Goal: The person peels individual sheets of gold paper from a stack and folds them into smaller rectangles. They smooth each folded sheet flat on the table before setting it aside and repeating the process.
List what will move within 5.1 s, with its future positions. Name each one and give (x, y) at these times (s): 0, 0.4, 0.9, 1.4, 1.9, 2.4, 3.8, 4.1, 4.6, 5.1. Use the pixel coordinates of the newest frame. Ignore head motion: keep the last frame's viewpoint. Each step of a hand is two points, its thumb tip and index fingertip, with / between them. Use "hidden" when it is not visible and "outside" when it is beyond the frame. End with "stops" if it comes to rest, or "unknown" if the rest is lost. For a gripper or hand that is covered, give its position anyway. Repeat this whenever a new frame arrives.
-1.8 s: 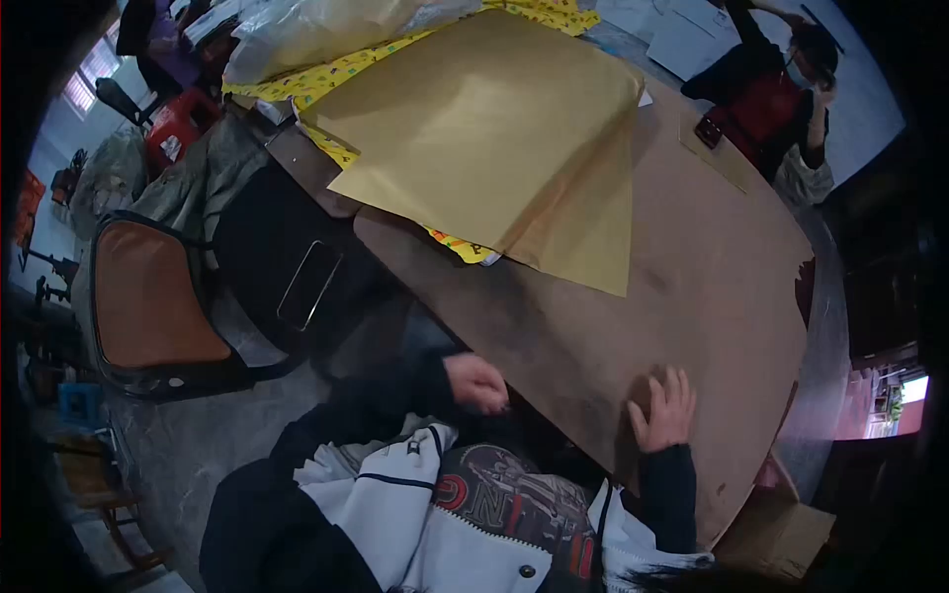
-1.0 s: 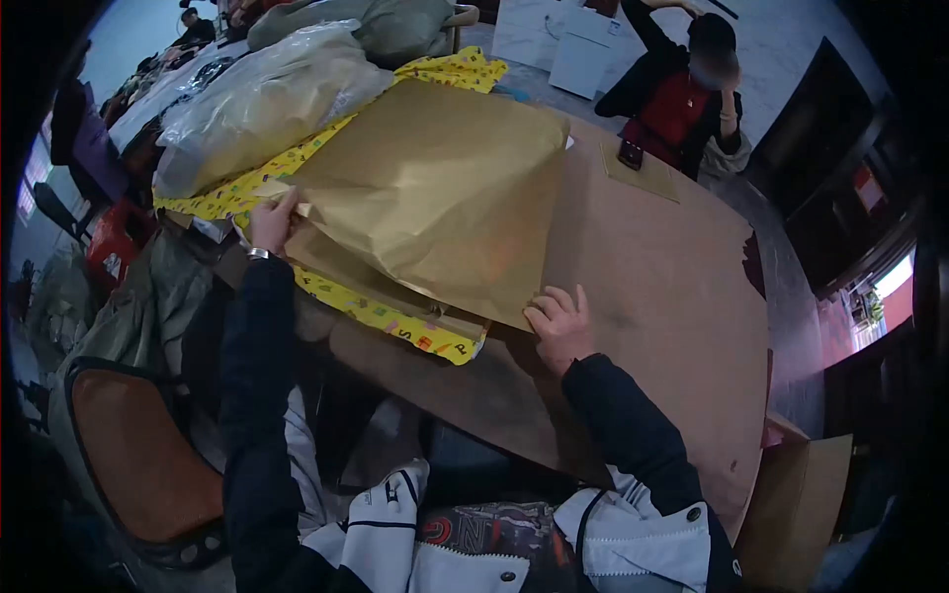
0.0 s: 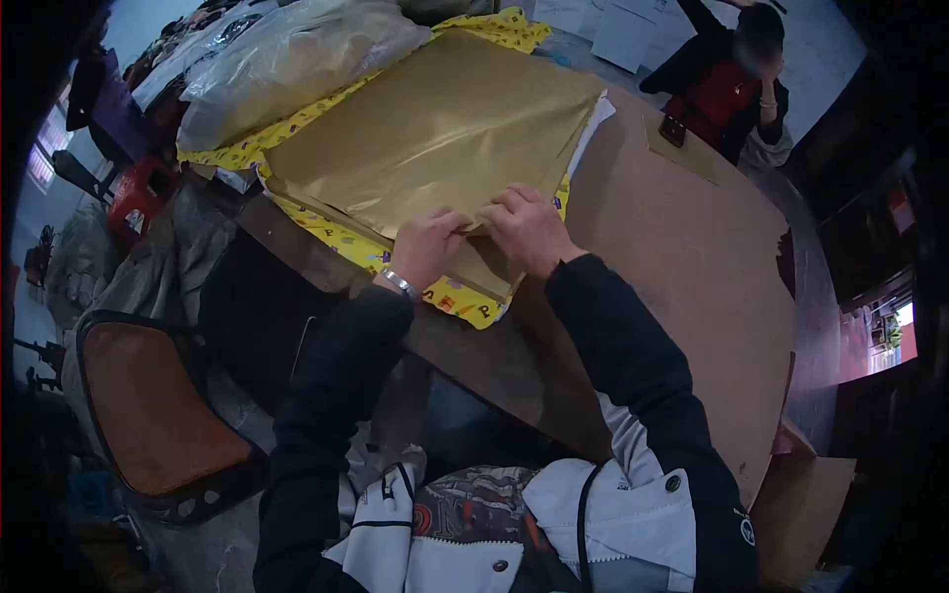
gold paper sheet: (433, 130) (475, 145) (473, 141) (459, 142) (462, 145) (463, 146) stops
left hand: (468, 233)/(466, 223) (486, 253)/(482, 246) (454, 226)/(441, 217) (489, 280)/(482, 259) (479, 260)/(474, 257) (482, 270)/(473, 263) (478, 269)/(475, 266) (476, 265)/(474, 264) (475, 269)/(467, 267) (482, 264)/(471, 260)
right hand: (495, 230)/(491, 217) (528, 305)/(528, 280) (530, 288)/(524, 271) (524, 272)/(513, 254) (546, 269)/(529, 258) (530, 264)/(514, 247) (541, 256)/(529, 241) (546, 264)/(531, 251) (528, 259)/(511, 243) (541, 261)/(531, 250)

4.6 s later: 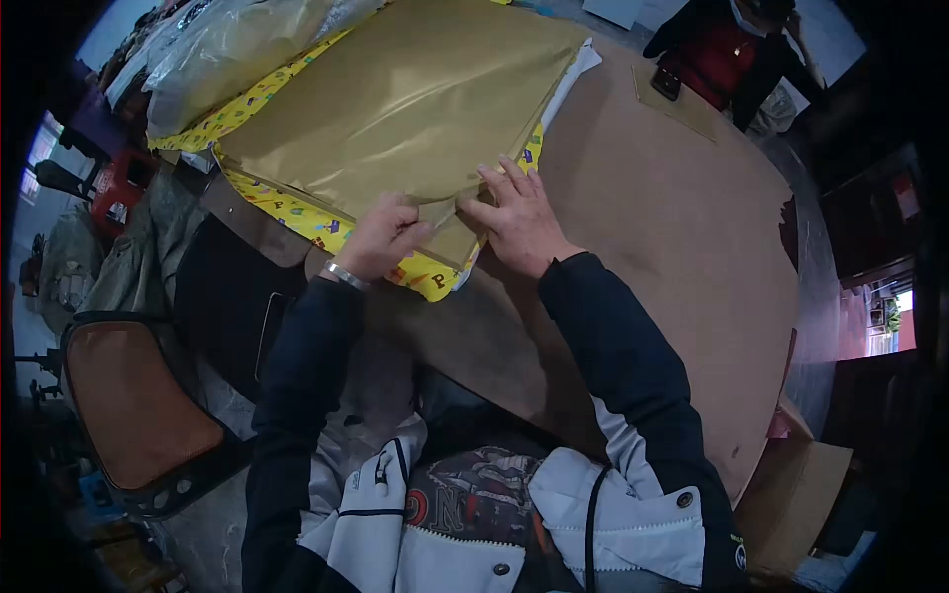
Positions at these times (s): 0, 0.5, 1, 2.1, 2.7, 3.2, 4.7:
gold paper sheet: (414, 98) (415, 99) (414, 98) (433, 103) (420, 105) (423, 104) (403, 108)
left hand: (428, 235)/(420, 232) (435, 229)/(424, 225) (438, 229)/(433, 222) (442, 232)/(429, 230) (426, 212)/(425, 216) (426, 209)/(424, 213) (416, 225)/(407, 217)
right hand: (489, 221)/(467, 203) (505, 223)/(492, 210) (491, 249)/(484, 233) (688, 577)/(701, 573) outside outside (473, 235)/(466, 220)

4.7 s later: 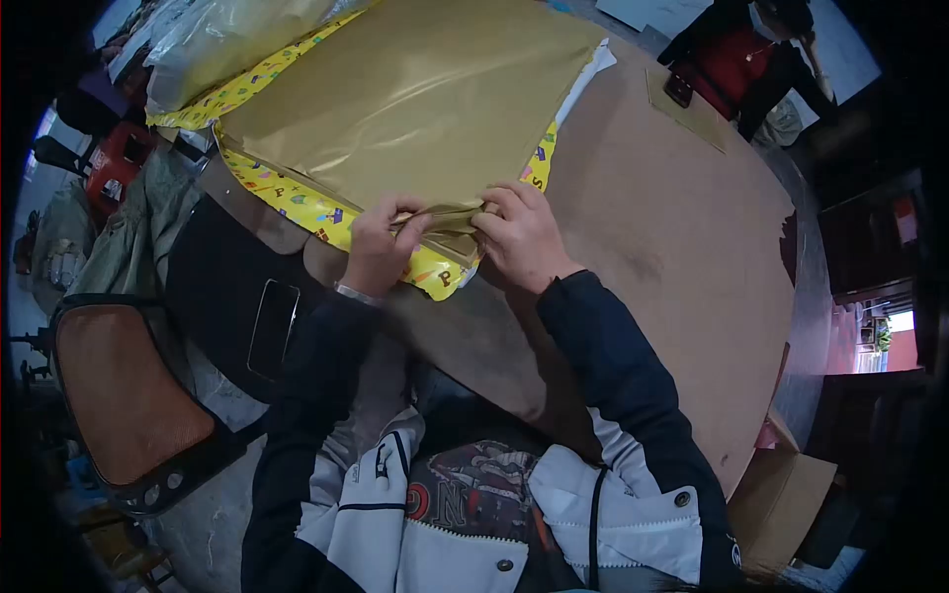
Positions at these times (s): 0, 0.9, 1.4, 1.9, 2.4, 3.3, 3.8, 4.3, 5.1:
gold paper sheet: (420, 96) (420, 97) (420, 99) (416, 101) (413, 99) (414, 97) (414, 96) (417, 82) (484, 236)
left hand: (425, 220)/(416, 211) (418, 205)/(417, 193) (423, 211)/(419, 208) (422, 207)/(408, 209) (397, 191)/(396, 191) (422, 210)/(417, 205) (422, 200)/(413, 203) (409, 187)/(398, 167) (566, 431)/(579, 425)
right hand: (483, 233)/(479, 218) (474, 235)/(464, 216) (475, 238)/(464, 217) (474, 234)/(463, 214) (466, 231)/(458, 211) (465, 233)/(457, 212) (466, 233)/(458, 211) (475, 246)/(468, 211) (624, 233)/(623, 241)

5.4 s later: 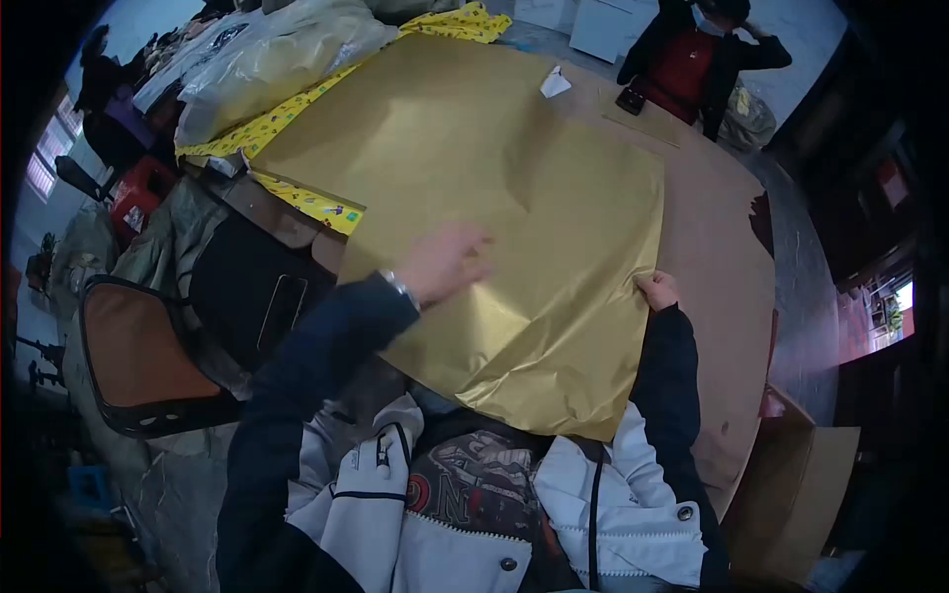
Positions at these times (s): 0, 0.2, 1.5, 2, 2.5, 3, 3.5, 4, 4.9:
gold paper sheet: (512, 267) (529, 268) (641, 245) (665, 254) (680, 243) (665, 231) (665, 227) (658, 257) (618, 303)
left hand: (490, 269)/(485, 242) (439, 175)/(420, 157) (406, 39)/(423, 43) (493, 34)/(512, 23) (506, 65)/(517, 54) (484, 45)/(514, 50) (488, 79)/(502, 61) (528, 54)/(540, 55) (581, 169)/(576, 173)
right hand: (634, 277)/(629, 278) (642, 292)/(639, 295) (845, 293)/(832, 278) (881, 339)/(874, 322) (856, 353)/(840, 342) (859, 346)/(849, 338) (853, 343)/(835, 335) (864, 315)/(855, 313) (755, 301)/(749, 310)

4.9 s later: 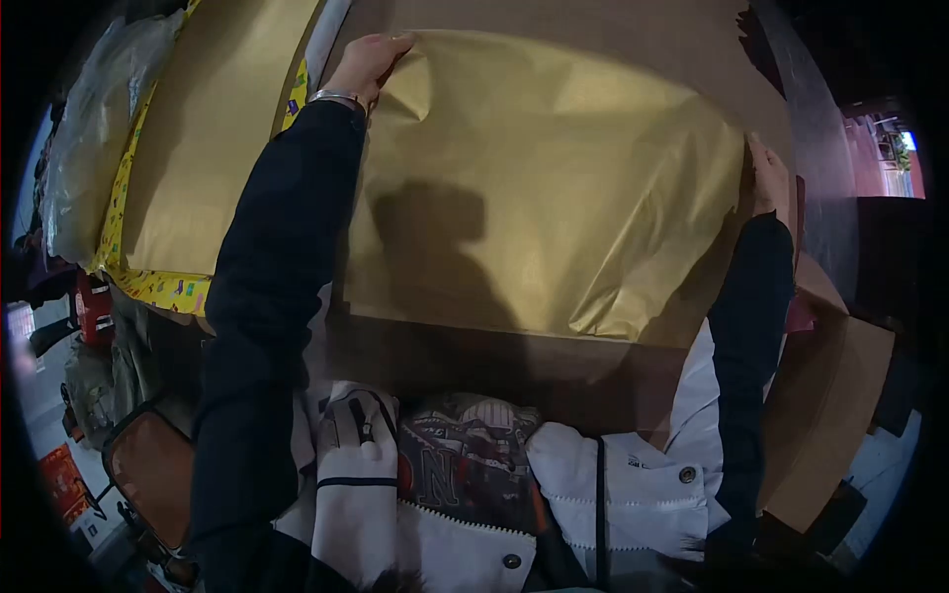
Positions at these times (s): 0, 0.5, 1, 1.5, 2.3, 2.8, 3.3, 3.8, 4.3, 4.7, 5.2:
gold paper sheet: (546, 185) (551, 184) (542, 182) (559, 180) (578, 187) (561, 173) (545, 166) (539, 165) (561, 173) (572, 177) (596, 191)
left hand: (412, 34)/(414, 40) (406, 40)/(407, 50) (369, 183)/(359, 199) (370, 192)/(357, 206) (374, 195)/(366, 201) (375, 203)/(351, 203) (373, 203)/(345, 207) (372, 206)/(344, 205) (476, 245)/(474, 213) (565, 269)/(573, 250) (575, 272)/(589, 245)
right hand: (750, 134)/(743, 145) (736, 183)/(731, 190) (730, 166)/(724, 172) (733, 219)/(727, 225) (717, 237)/(723, 240) (717, 235)/(728, 242) (717, 236)/(726, 244) (719, 233)/(728, 240) (712, 238)/(724, 242) (714, 242)/(722, 246) (593, 262)/(610, 227)

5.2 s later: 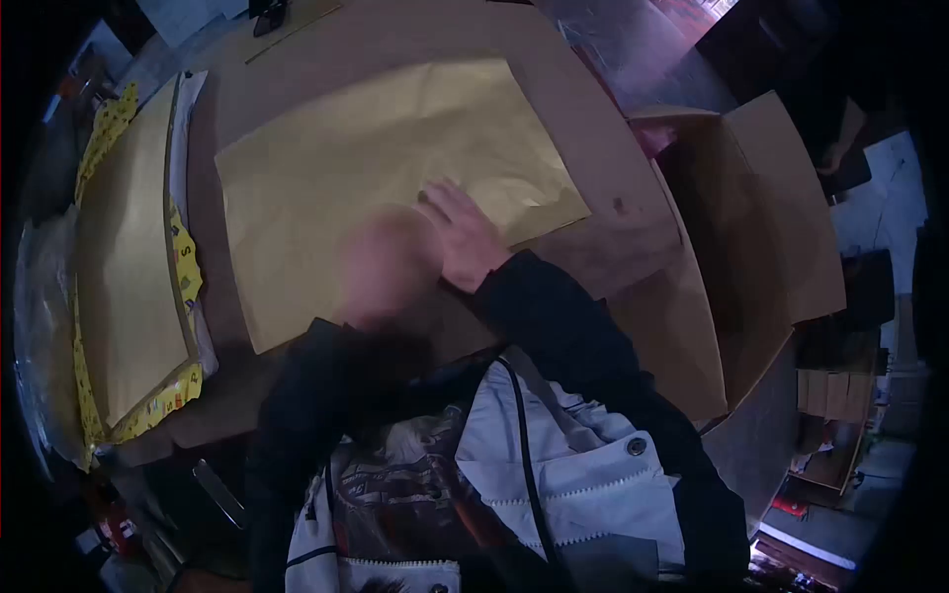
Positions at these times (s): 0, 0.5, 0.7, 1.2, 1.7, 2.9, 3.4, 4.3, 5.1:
gold paper sheet: (393, 185) (375, 184) (356, 193) (327, 208) (322, 204) (338, 195) (377, 178) (401, 180) (419, 169)
left hand: (420, 258)/(417, 230) (361, 279)/(345, 241) (307, 307)/(282, 275) (360, 335)/(340, 297) (344, 339)/(330, 315) (317, 326)/(310, 298) (310, 327)/(310, 299) (378, 284)/(378, 251) (425, 272)/(427, 247)
right hand: (418, 239)/(419, 205) (481, 229)/(490, 185) (482, 231)/(491, 182) (397, 286)/(388, 234) (400, 271)/(390, 229) (423, 284)/(402, 243) (362, 194)/(361, 158) (468, 259)/(465, 227) (504, 269)/(512, 252)

